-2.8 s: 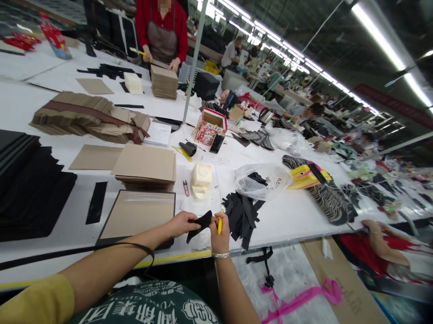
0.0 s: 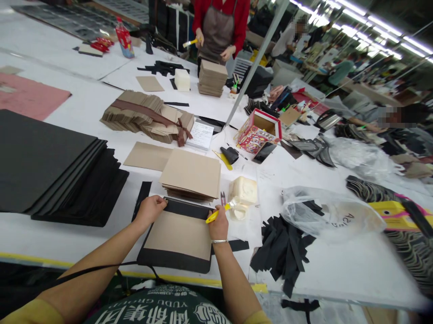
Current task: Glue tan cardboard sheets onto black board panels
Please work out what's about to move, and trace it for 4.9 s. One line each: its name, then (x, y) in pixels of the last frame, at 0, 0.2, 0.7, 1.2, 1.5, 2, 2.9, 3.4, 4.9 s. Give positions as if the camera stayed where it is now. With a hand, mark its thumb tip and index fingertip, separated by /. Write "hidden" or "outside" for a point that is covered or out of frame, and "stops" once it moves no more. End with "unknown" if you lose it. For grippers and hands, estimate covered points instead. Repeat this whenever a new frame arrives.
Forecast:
yellow-handled glue brush: (219, 212) (219, 212) (211, 218) (210, 224) (202, 228) (196, 221) (202, 223) (208, 227) (261, 259)
left hand: (167, 201)/(164, 206) (167, 201)/(164, 206) (182, 219)/(186, 206) (170, 223)/(167, 203) (174, 225)/(177, 213) (171, 223)/(170, 212) (179, 217)/(181, 206) (181, 218)/(187, 212) (107, 228)/(115, 218)
right hand: (212, 213)/(215, 207) (212, 212)/(214, 206) (207, 223)/(204, 214) (207, 230)/(203, 220) (201, 232)/(196, 222) (193, 228)/(190, 219) (196, 230)/(193, 219) (199, 229)/(200, 223) (254, 260)/(249, 253)

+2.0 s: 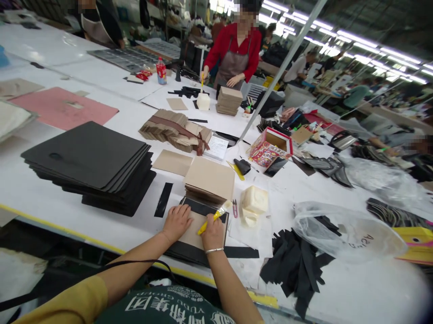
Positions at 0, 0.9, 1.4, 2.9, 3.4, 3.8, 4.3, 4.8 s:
yellow-handled glue brush: (212, 219) (217, 221) (222, 225) (271, 264) (254, 259) (233, 252) (238, 242) (236, 239)
black board panel with a blemish: (85, 151) (85, 151) (85, 151) (85, 151) (96, 149) (138, 176) (202, 226) (199, 223)
left hand: (191, 218)/(191, 208) (197, 213)/(200, 205) (199, 215)/(204, 210) (153, 207)/(158, 201) (57, 146)/(37, 139) (93, 184)/(88, 176) (180, 218)/(178, 221) (181, 233)/(180, 220)
right hand: (209, 224)/(207, 216) (212, 226)/(210, 216) (214, 226)/(215, 220) (263, 264)/(259, 257) unknown

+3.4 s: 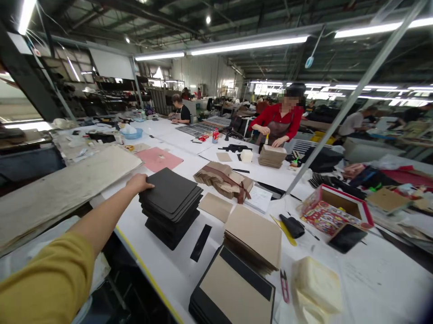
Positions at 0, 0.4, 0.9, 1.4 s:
black board panel with a blemish: (169, 189) (194, 217) (240, 295) (237, 287)
left hand: (156, 186)/(149, 181) (172, 216)/(169, 209) (219, 270)/(215, 273) (218, 289)/(217, 273)

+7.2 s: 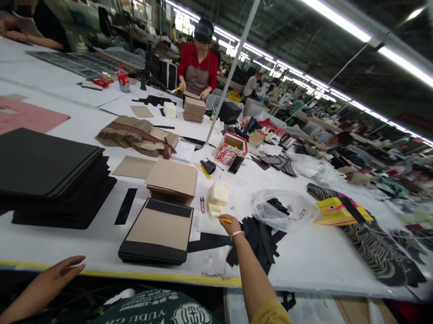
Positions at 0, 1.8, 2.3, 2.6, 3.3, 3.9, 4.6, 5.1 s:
yellow-handled glue brush: (223, 218) (205, 213) (193, 226) (198, 214) (147, 222) (158, 199) (198, 208) (193, 245)
plain black board panel: (42, 160) (139, 203) (162, 229) stops
left hand: (86, 261)/(86, 259) (86, 202)/(90, 201) (136, 227)/(131, 229) (141, 246)/(150, 236) (150, 262)/(160, 253) (151, 258)/(159, 252) (154, 252)/(164, 246) (153, 252)/(165, 248)
right hand: (221, 220)/(220, 218) (199, 208)/(202, 204) (188, 223)/(191, 217) (193, 212)/(195, 204) (141, 222)/(139, 224) (153, 198)/(152, 201) (195, 204)/(193, 208) (188, 241)/(187, 245)

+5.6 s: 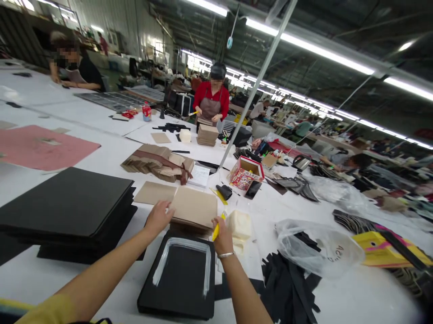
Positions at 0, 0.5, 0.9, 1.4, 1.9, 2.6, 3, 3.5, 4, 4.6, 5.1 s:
yellow-handled glue brush: (218, 228) (211, 222) (213, 219) (218, 222) (224, 283) (217, 276) stops
tan cardboard sheet: (194, 206) (193, 208) (194, 207) (195, 205) (187, 265) (182, 264) stops
left hand: (173, 210)/(171, 204) (175, 208)/(172, 207) (174, 204)/(175, 208) (183, 197)/(182, 198) (162, 258)/(155, 267) (157, 261)/(151, 269) (159, 261)/(150, 270) stops
right hand: (216, 224)/(215, 219) (212, 224)/(208, 217) (213, 224)/(209, 217) (216, 220)/(217, 213) (217, 274)/(218, 277) (211, 270)/(213, 272) (213, 271)/(214, 273) (213, 271)/(214, 271) (209, 269)/(213, 270) (211, 270)/(213, 270) (214, 273)/(213, 271)

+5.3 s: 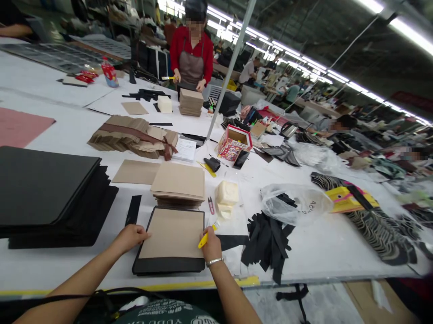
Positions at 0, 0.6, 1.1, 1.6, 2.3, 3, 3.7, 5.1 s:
yellow-handled glue brush: (207, 236) (195, 223) (208, 224) (171, 209) (232, 239) (221, 239) (233, 242) (207, 217)
black fabric strip: (229, 241) (229, 241) (229, 241) (229, 241) (229, 241) (226, 245) (202, 244) (178, 212)
left hand: (151, 234)/(142, 242) (173, 231)/(174, 215) (171, 249)/(176, 237) (169, 253)/(176, 242) (170, 255)/(177, 243) (171, 256)/(178, 243) (193, 261)/(193, 262) (157, 211)/(152, 219)
right hand: (203, 235)/(203, 234) (192, 226)/(190, 222) (202, 220)/(201, 213) (165, 205)/(166, 209) (226, 236)/(223, 231) (218, 242)/(219, 239) (218, 237)/(226, 232) (199, 215)/(203, 214)

